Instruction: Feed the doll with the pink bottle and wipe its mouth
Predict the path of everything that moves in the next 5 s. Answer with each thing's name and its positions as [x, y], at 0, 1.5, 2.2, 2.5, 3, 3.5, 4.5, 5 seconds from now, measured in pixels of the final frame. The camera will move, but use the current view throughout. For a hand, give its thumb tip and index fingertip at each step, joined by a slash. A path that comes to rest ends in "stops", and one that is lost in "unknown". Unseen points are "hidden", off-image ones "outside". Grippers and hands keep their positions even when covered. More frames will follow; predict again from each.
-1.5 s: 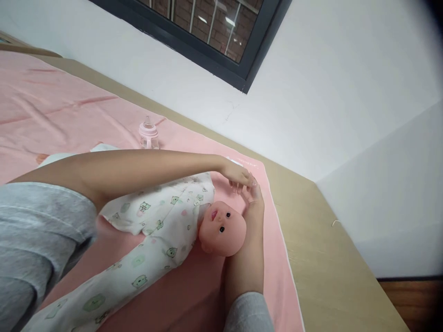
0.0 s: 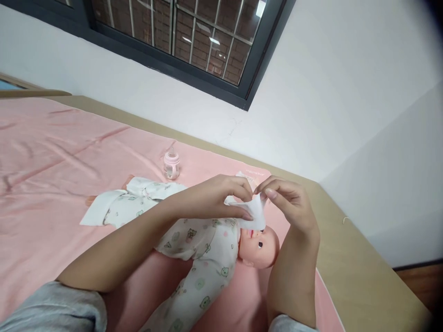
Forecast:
white wipe: [252, 212] [245, 231] [246, 233] [247, 233] [245, 229] [247, 223] [257, 224] [257, 223]
left hand: [253, 220]/[252, 216] [247, 232]/[240, 230] [245, 231]/[243, 233] [245, 231]/[241, 231] [243, 227]/[239, 226] [242, 223]/[245, 225] [249, 223]/[258, 232] [249, 222]/[255, 231]
right hand: [266, 192]/[262, 203] [263, 197]/[257, 193] stops

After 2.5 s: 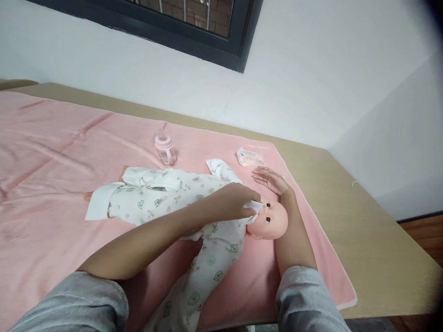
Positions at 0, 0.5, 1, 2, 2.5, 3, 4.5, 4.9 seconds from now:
white wipe: [253, 210] [250, 207] [251, 201] [262, 201] [262, 200] [258, 194] [253, 206] [249, 205]
left hand: [250, 209]/[245, 210] [248, 206]/[243, 205] [247, 202]/[249, 203] [253, 201]/[263, 208] [253, 200]/[260, 207] [250, 196]/[256, 202] [250, 206]/[255, 201] [237, 206]/[267, 210]

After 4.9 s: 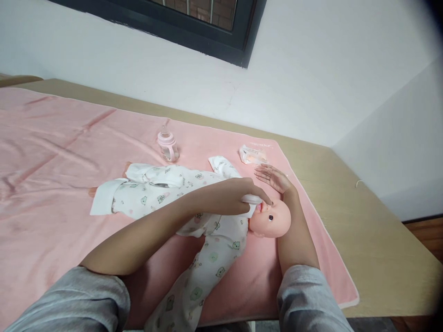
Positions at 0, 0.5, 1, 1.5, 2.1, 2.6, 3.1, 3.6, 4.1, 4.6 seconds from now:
white wipe: [252, 203] [251, 207] [257, 217] [257, 219] [257, 222] [257, 222] [256, 218] [255, 215] [256, 213] [257, 202]
left hand: [240, 203]/[270, 208] [256, 207]/[259, 206] [258, 206]/[260, 207] [254, 212]/[258, 211] [255, 211]/[260, 213] [257, 210]/[259, 213] [256, 207]/[259, 210] [251, 207]/[257, 208] [250, 207]/[256, 206] [248, 201]/[258, 199]

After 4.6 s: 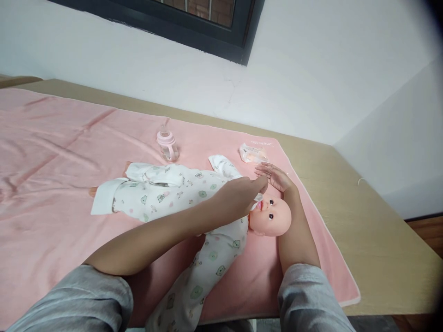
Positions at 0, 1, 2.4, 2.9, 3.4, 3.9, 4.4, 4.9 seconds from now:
white wipe: [257, 201] [257, 200] [262, 203] [257, 197] [252, 202] [251, 205] [253, 195] [221, 168]
left hand: [248, 199]/[257, 197] [248, 199]/[258, 199] [257, 201]/[265, 198] [254, 193]/[269, 187] [251, 198]/[258, 197] [252, 202]/[265, 206] [264, 183]/[261, 178] [215, 159]/[226, 159]

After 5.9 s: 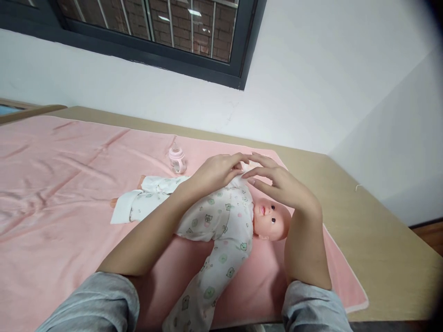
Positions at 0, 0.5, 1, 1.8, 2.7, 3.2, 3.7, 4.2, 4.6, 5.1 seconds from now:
white wipe: [240, 172] [245, 178] [273, 175] [256, 162] stops
pink baby bottle: [177, 159] [177, 159] [177, 159] [177, 159] [175, 160] [177, 160] [176, 154] [198, 139] [234, 156] [248, 171]
clear bottle cap: hidden hidden hidden [283, 184] [280, 184] [281, 183] [281, 182] [282, 183] [296, 156] [271, 160]
left hand: [241, 170]/[247, 164] [230, 178]/[243, 169] [197, 143]/[198, 140] [172, 133]/[170, 130] [177, 167]/[176, 151] [179, 166]/[177, 152] [179, 159]/[175, 145] [200, 148]/[195, 127] [232, 165]/[233, 145] [250, 180]/[252, 155]
right hand: [251, 181]/[242, 181] [254, 177]/[249, 185] [277, 175]/[272, 170] [282, 167]/[280, 163] [282, 177]/[285, 176] [276, 181]/[286, 175] [277, 184]/[287, 175] [276, 183]/[286, 177] [287, 160]/[303, 149] [259, 175]/[273, 145]

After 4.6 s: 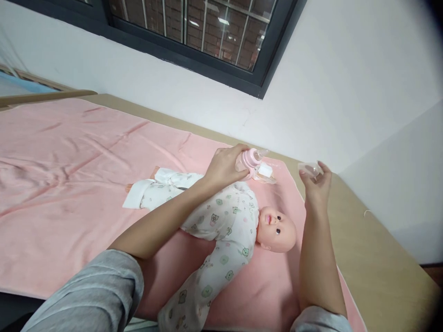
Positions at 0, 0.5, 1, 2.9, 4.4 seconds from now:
pink baby bottle: [248, 160] [261, 177] [265, 177] [300, 191] [300, 191]
clear bottle cap: [309, 170] [286, 170] [283, 167] [311, 183] [311, 183]
left hand: [245, 169]/[250, 151] [262, 186]/[267, 162] [268, 186]/[267, 161] unknown
right hand: [299, 173]/[317, 164] [273, 183]/[291, 156] [263, 185]/[310, 154] unknown

